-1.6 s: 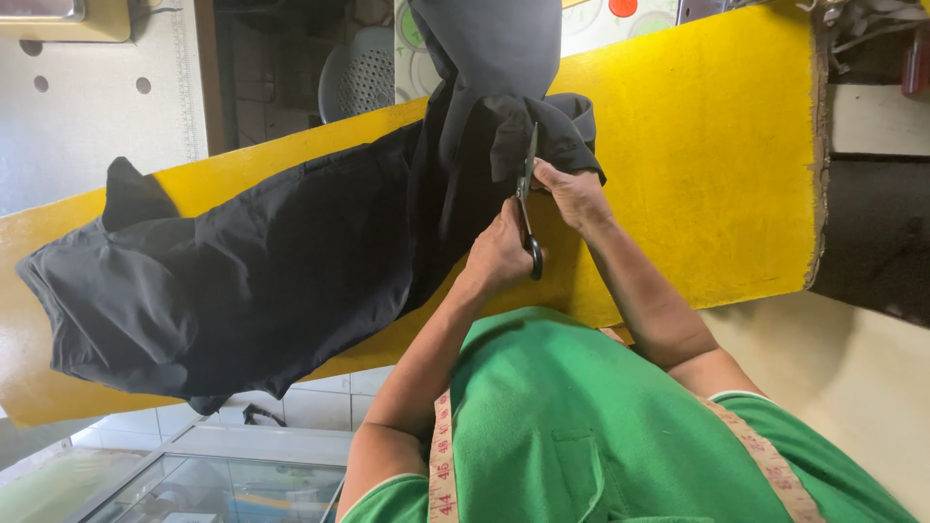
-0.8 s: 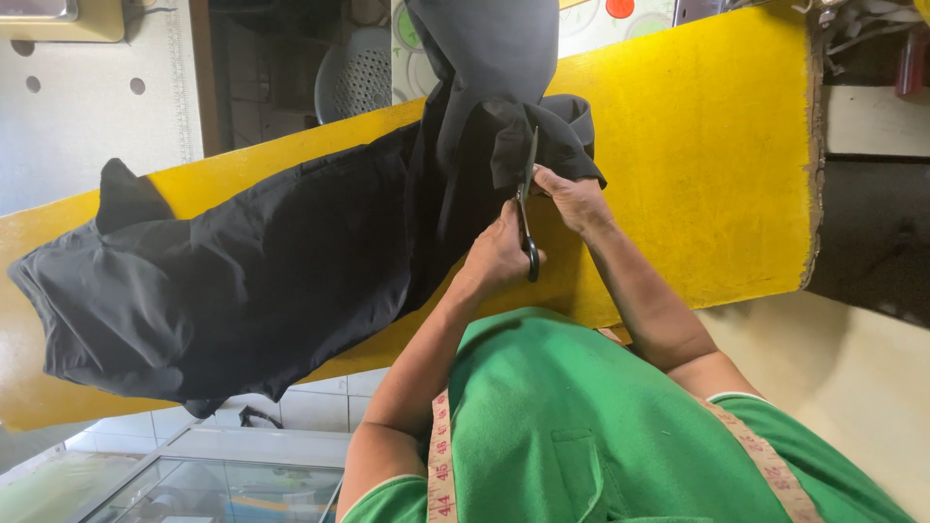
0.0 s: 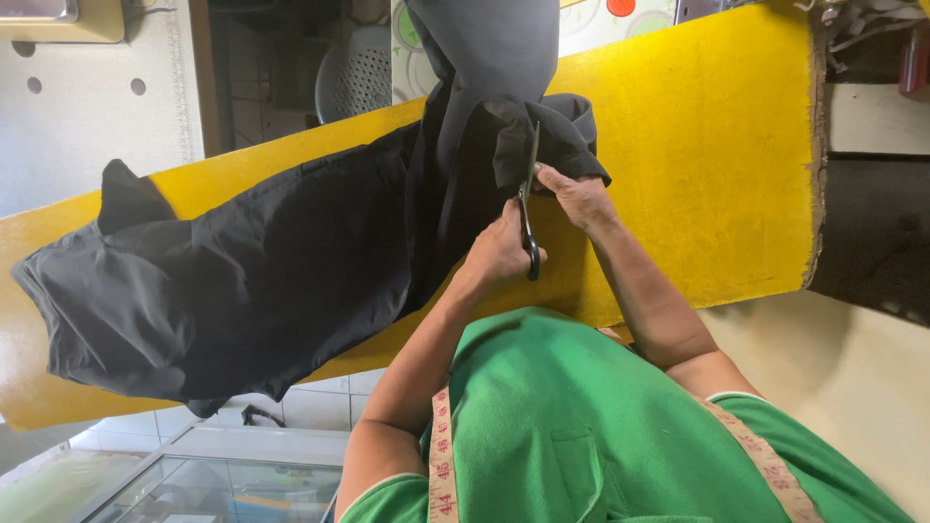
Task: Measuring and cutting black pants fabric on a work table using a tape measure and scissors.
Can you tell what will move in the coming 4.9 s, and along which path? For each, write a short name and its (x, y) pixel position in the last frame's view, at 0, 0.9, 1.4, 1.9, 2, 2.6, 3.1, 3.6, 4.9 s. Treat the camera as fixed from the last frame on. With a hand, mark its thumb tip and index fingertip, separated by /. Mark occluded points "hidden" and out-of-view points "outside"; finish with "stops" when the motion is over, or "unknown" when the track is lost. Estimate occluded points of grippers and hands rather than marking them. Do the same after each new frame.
scissors with red and black handles: (525, 205) (524, 208) (527, 205) (525, 206) (524, 204) (523, 213) (475, 261) (485, 165) (486, 239)
left hand: (548, 259)/(526, 213) (545, 260)/(526, 216) (549, 255)/(527, 209) (549, 258)/(528, 212) (549, 256)/(528, 210) (545, 266)/(537, 228) (482, 313)/(484, 272) (509, 180)/(492, 152) (493, 290)/(484, 245)
right hand: (535, 171)/(541, 150) (542, 174)/(547, 150) (543, 176)/(546, 150) (537, 177)/(546, 149) (534, 178)/(545, 151) (543, 164)/(549, 150) (535, 158)/(533, 154) (522, 162)/(521, 169) (497, 145)/(495, 173)

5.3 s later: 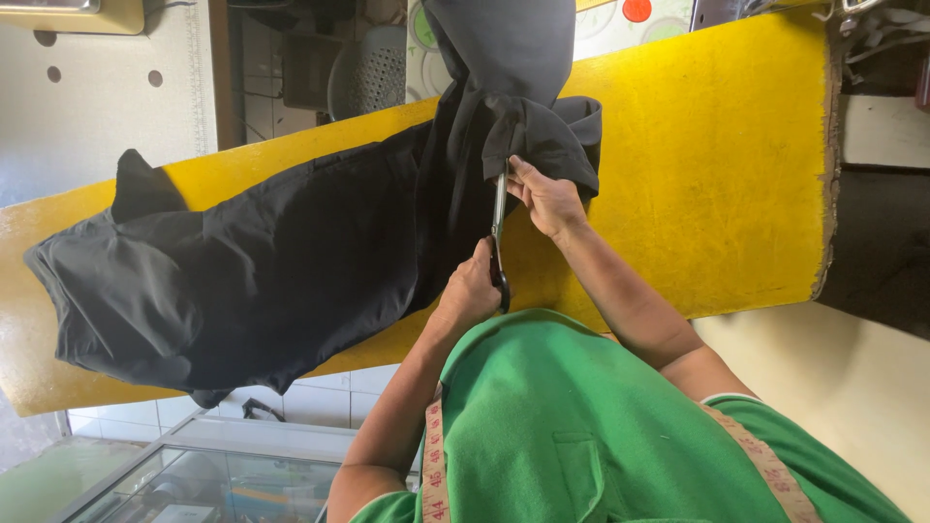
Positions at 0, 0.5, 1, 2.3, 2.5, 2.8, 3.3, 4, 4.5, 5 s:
left hand: (502, 285)/(497, 245) (518, 294)/(512, 255) (513, 288)/(514, 254) (518, 287)/(518, 258) (520, 287)/(520, 255) (516, 277)/(516, 247) (520, 278)/(516, 248) (530, 286)/(514, 240) (526, 277)/(518, 236) (528, 281)/(521, 246)
right hand: (509, 154)/(507, 176) (512, 153)/(510, 188) (513, 166)/(508, 171) (502, 156)/(492, 173) (504, 159)/(493, 172) (507, 157)/(495, 164) (513, 153)/(501, 165) (515, 161)/(503, 167) (520, 165)/(504, 174) (503, 162)/(508, 198)

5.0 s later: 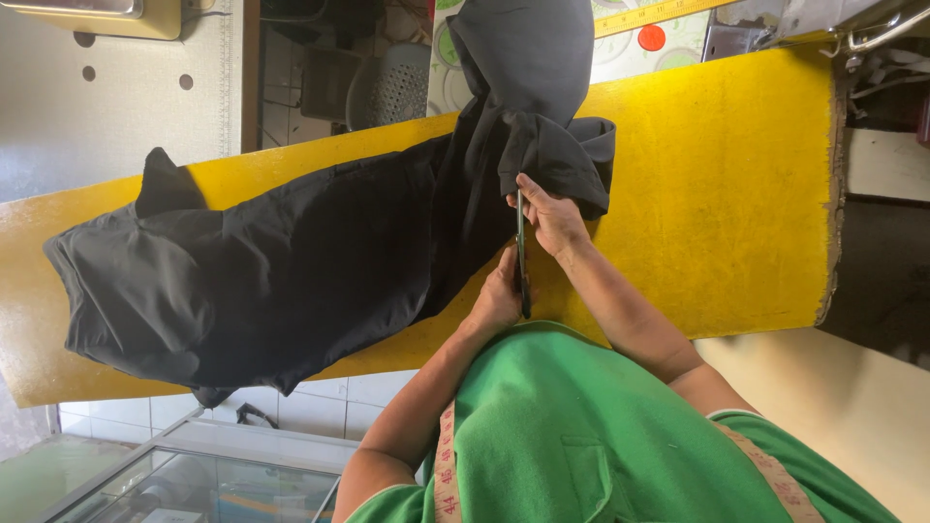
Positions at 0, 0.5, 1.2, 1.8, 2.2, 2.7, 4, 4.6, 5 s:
scissors with red and black handles: (520, 250) (522, 251) (511, 273) (556, 207) (611, 144) (640, 113) (665, 13) (649, 34) (649, 34)
black pants: (375, 240) (373, 239) (391, 231) (493, 213) (572, 192) (627, 168) (627, 168) (636, 199) (591, 234)
left hand: (536, 293)/(530, 258) (536, 298)/(532, 263) (495, 326)/(496, 298) (550, 283)/(564, 197) (613, 203)/(623, 137) (640, 167)/(648, 115) (687, 58)/(673, 21) (668, 181)/(682, 154) (618, 278)/(643, 249)
right hand: (517, 176)/(520, 211) (519, 181)/(517, 201) (579, 195)/(576, 176) (736, 223)/(730, 205) (710, 240)/(709, 246) (751, 261)/(777, 237) (661, 209)/(695, 172) (709, 183)/(745, 164) (693, 176)/(701, 152)

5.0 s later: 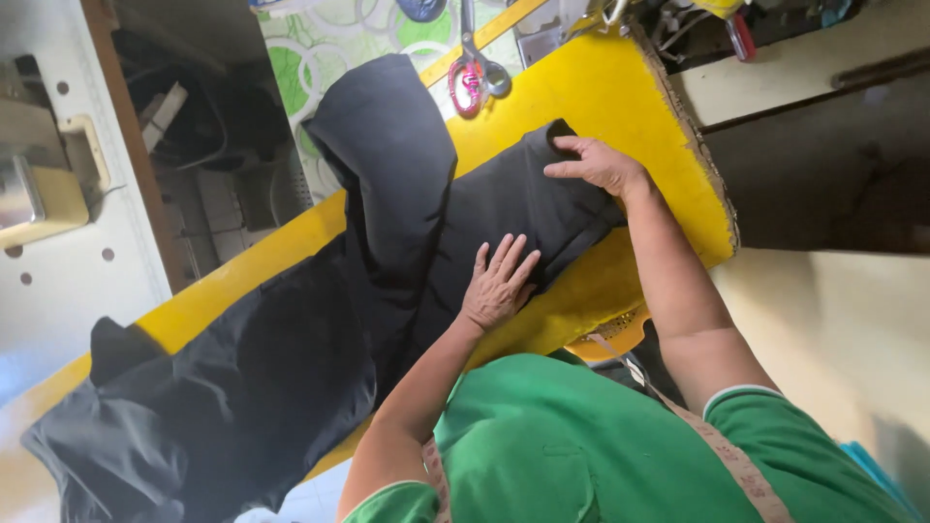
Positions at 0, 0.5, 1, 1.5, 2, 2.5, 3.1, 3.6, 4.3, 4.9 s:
black pants: (363, 291) (362, 308) (369, 347) (369, 380) (405, 312) (448, 247) (463, 248) (471, 251) (456, 262) (456, 262)
left hand: (533, 284)/(539, 251) (536, 283)/(534, 244) (537, 290)/(535, 248) (533, 295)/(532, 254) (584, 219)/(591, 177) (564, 130)/(560, 111) (564, 128)/(562, 108) (599, 241)/(612, 210) stops
right hand: (542, 174)/(546, 150) (601, 179)/(607, 172) (605, 227)/(634, 207) (628, 229)/(636, 217) (628, 229)/(638, 219) (635, 227)/(642, 221) (630, 228)/(641, 223) (611, 243)/(632, 223) (610, 237)/(619, 231) (624, 230)/(634, 227)

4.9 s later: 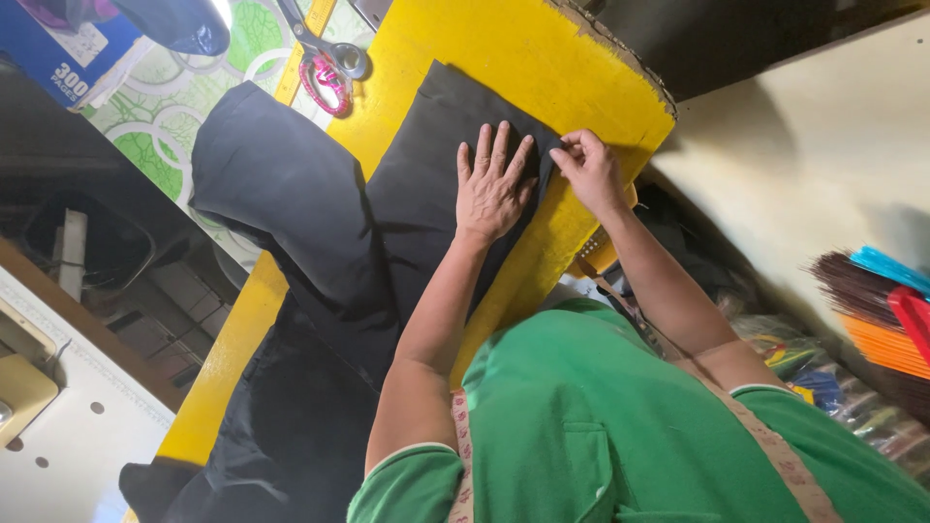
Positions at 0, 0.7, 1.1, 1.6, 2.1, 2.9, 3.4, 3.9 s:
black pants: (349, 323) (342, 326) (345, 329) (339, 330) (337, 330) (344, 326) (337, 347) (340, 364)
left hand: (534, 182)/(531, 138) (504, 136)/(468, 83) (446, 90)/(422, 65) (443, 82)/(430, 71) (454, 105)/(455, 92) (504, 273)/(512, 240) (445, 375)/(434, 347) (408, 445)/(401, 457)
right hand: (552, 152)/(561, 143) (555, 157)/(547, 156) (557, 155)/(550, 149) (558, 155)/(552, 150) (556, 154)/(561, 145) (553, 154)/(556, 147) (555, 146)/(552, 147) (561, 137)/(556, 137)

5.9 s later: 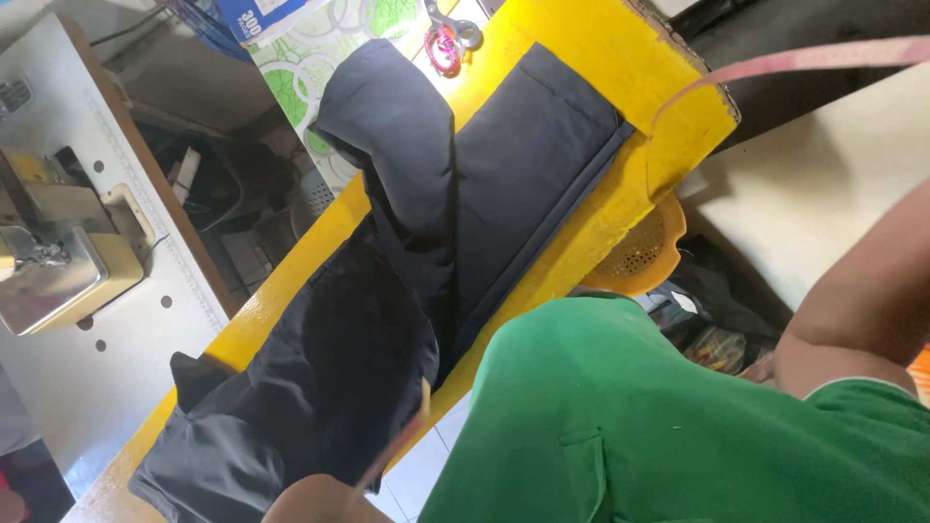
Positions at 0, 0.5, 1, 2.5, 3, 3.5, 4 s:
pink tape measure: hidden (594, 131) (629, 225) (625, 217) (623, 210) (625, 210) (631, 228)

